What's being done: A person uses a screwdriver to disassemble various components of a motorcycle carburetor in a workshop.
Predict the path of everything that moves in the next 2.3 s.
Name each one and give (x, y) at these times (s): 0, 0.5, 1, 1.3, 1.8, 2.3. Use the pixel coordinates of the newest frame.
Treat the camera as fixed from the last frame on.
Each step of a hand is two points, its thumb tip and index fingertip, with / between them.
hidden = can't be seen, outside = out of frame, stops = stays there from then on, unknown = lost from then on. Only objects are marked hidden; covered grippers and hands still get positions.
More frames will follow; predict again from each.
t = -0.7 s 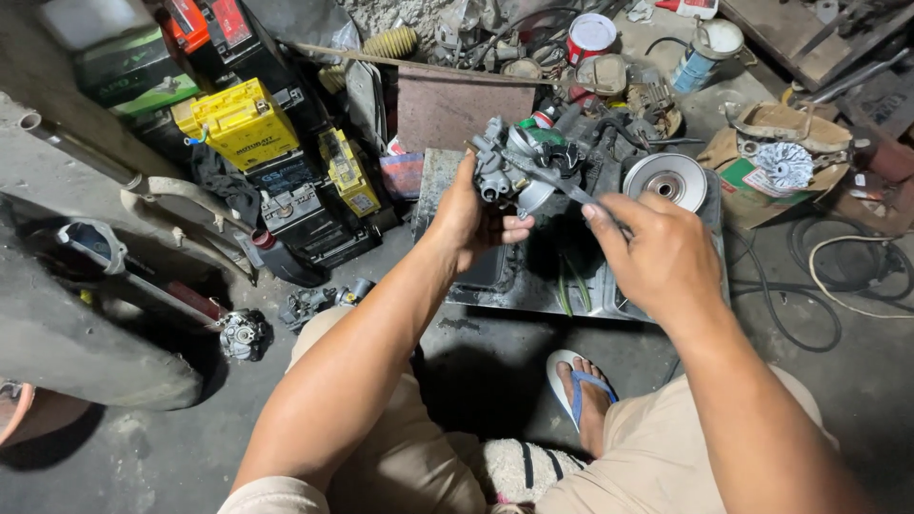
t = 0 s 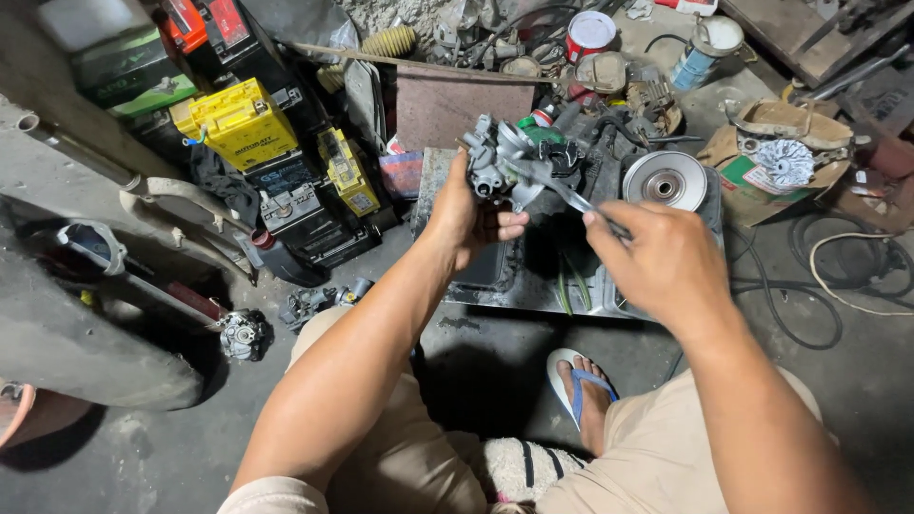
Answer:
toothbrush-style cleaning brush with green grip: (570, 196) (563, 188) (566, 194) (581, 186) (581, 181) (549, 204)
right hand: (592, 220)/(596, 218) (593, 219)/(590, 211) (588, 224)/(586, 220) (610, 215)/(606, 211) (606, 202)/(601, 206) (564, 234)/(567, 225)

